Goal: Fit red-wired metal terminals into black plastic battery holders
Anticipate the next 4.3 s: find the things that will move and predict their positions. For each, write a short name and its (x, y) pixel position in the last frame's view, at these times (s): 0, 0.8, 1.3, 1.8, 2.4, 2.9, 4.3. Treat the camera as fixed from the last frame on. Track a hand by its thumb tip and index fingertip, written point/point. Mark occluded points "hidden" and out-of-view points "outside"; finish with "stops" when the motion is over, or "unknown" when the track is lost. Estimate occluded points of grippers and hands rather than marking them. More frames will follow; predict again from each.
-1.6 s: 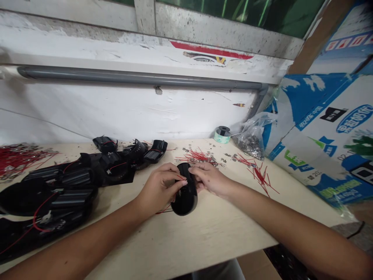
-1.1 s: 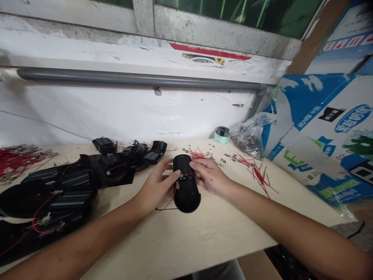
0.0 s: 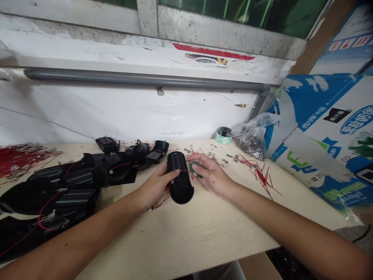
small green tool: (195, 169) (190, 182) (190, 182) (191, 181) (191, 182) (193, 171) (197, 164)
right hand: (192, 166)/(190, 162) (184, 174)/(190, 174) (184, 174)/(191, 176) (186, 173)/(191, 175) (183, 173)/(191, 176) (189, 163)/(192, 167) (190, 165)/(187, 159)

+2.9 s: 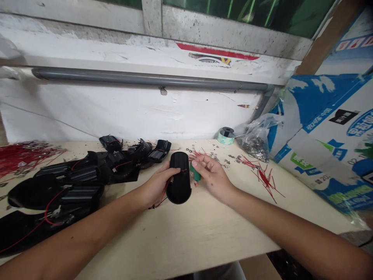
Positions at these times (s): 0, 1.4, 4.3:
black plastic battery holder: (179, 178) (180, 171) (179, 146)
small green tool: (195, 171) (200, 164) hidden
left hand: (186, 169)/(188, 161) (183, 163)/(182, 155) (164, 163)/(177, 155)
right hand: (192, 162)/(194, 167) (193, 165)/(190, 159) unknown

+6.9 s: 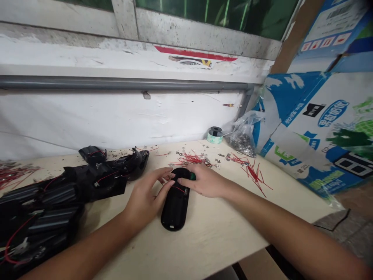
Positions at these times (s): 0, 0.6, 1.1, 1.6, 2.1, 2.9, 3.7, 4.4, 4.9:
black plastic battery holder: (176, 200) (172, 203) (175, 197) (172, 182) (170, 186) (169, 193) (168, 200) stops
small green tool: (192, 177) (195, 179) (198, 170) (196, 173) (190, 180) (198, 159) (180, 171) (178, 175) (179, 175)
small metal terminal: hidden hidden hidden hidden hidden (171, 176) (174, 181) (175, 184) (175, 184)
left hand: (171, 182)/(172, 171) (172, 183)/(175, 181) (172, 181)/(172, 179) (163, 174)/(161, 172) (169, 177)/(165, 176) (169, 177)/(169, 179) (172, 181)/(172, 187) (172, 184)/(173, 188) (172, 185)/(173, 188)
right hand: (180, 180)/(177, 179) (182, 181)/(179, 184) (187, 173)/(192, 179) (187, 171)/(193, 180) (183, 176)/(187, 184) (193, 159)/(190, 156) (174, 175)/(177, 179) (173, 177)/(176, 184) (173, 176)/(177, 184)

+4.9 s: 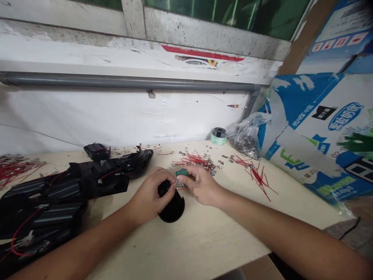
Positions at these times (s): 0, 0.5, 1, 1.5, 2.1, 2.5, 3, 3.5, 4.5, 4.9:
black plastic battery holder: (171, 202) (172, 200) (170, 197) (171, 201) (175, 201) (177, 199) (182, 200) (192, 201) stops
small green tool: (182, 174) (193, 166) (193, 174) (195, 175) (196, 171) (199, 179) (201, 178) hidden hidden hidden
small metal terminal: (178, 184) (178, 180) (165, 174) (169, 178) (175, 180) (179, 181) (176, 178) (179, 180) (185, 189) (188, 191)
left hand: (175, 185)/(176, 188) (176, 182)/(176, 186) (163, 172)/(166, 177) (169, 173)/(171, 179) (180, 193)/(188, 184) (177, 186)/(180, 183) (177, 182)/(181, 171) (179, 181)/(183, 174) (183, 190)/(186, 188) (184, 191)/(190, 187)
right hand: (177, 176)/(180, 184) (186, 161)/(186, 160) (184, 178)/(184, 179) (181, 178)/(190, 183) (180, 170)/(185, 178) (182, 167)/(186, 176) (186, 166)/(186, 176) (185, 165)/(183, 176) (185, 164)/(187, 177) (184, 165)/(188, 178)

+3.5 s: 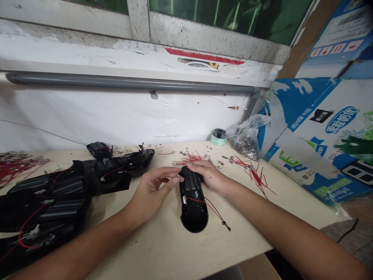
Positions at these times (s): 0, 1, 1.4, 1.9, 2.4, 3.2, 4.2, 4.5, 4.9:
small metal terminal: (180, 178) (185, 187) (188, 189) (188, 192) hidden hidden hidden hidden hidden
left hand: (180, 180)/(184, 173) (183, 188)/(187, 186) (185, 190)/(191, 186) (186, 191)/(189, 189) (186, 193)/(189, 196) (184, 193)/(188, 197) (180, 191)/(184, 197) (183, 194)/(185, 195) (183, 192)/(188, 194)
right hand: (186, 165)/(184, 175) (186, 164)/(188, 176) (185, 165)/(189, 177) (184, 166)/(189, 179) (181, 170)/(190, 182) (181, 170)/(188, 182) (182, 169)/(192, 181) (181, 168)/(190, 182) (182, 167)/(192, 180)

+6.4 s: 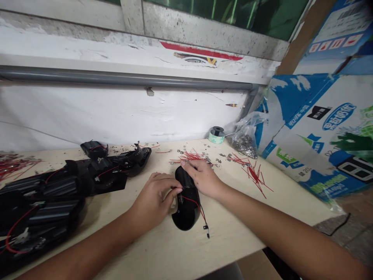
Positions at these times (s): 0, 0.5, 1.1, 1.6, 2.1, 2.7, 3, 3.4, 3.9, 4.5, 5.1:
black plastic battery holder: (186, 198) (188, 199) (188, 201) (188, 202) (189, 205) (189, 203) (189, 202) (188, 200) (187, 199) (186, 198) (191, 192)
left hand: (180, 187)/(184, 192) (182, 190)/(182, 191) (183, 189)/(184, 194) (181, 189)/(182, 192) (183, 189)/(181, 195) (181, 189)/(181, 192) (180, 191)/(183, 195) (181, 187)/(184, 192) (181, 187)/(184, 192) (178, 190)/(184, 196) (177, 180)/(182, 172)
right hand: (181, 162)/(192, 175) (179, 164)/(191, 177) (179, 165)/(190, 179) (179, 166)/(188, 180) (178, 167)/(188, 181) (178, 166)/(185, 181) (179, 166)/(188, 179) (180, 163)/(190, 176) (180, 162)/(191, 175) (180, 163)/(192, 175) (185, 157)/(185, 171)

